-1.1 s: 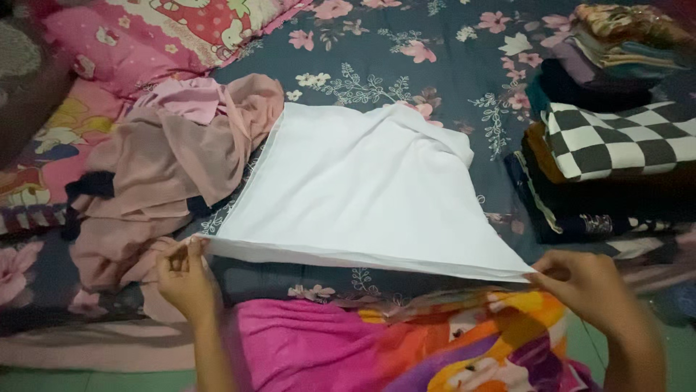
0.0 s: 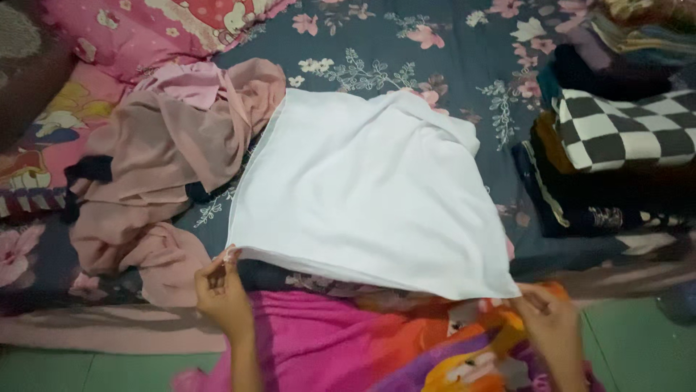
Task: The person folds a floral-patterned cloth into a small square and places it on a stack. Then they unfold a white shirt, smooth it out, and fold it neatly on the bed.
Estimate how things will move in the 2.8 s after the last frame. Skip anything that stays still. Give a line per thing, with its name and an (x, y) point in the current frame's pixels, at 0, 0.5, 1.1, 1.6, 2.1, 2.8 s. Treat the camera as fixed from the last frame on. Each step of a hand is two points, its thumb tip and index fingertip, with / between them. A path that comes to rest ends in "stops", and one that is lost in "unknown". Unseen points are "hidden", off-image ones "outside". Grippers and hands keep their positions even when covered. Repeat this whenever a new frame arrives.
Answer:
left hand: (229, 257)/(225, 259) (217, 262)/(214, 265) (212, 262)/(208, 266) (302, 244)/(298, 239) (384, 253)/(376, 227) (377, 239)/(371, 231)
right hand: (512, 294)/(512, 289) (545, 287)/(551, 293) (520, 285)/(518, 280) (461, 249)/(452, 252) (388, 229)/(394, 240) (430, 206)/(424, 216)

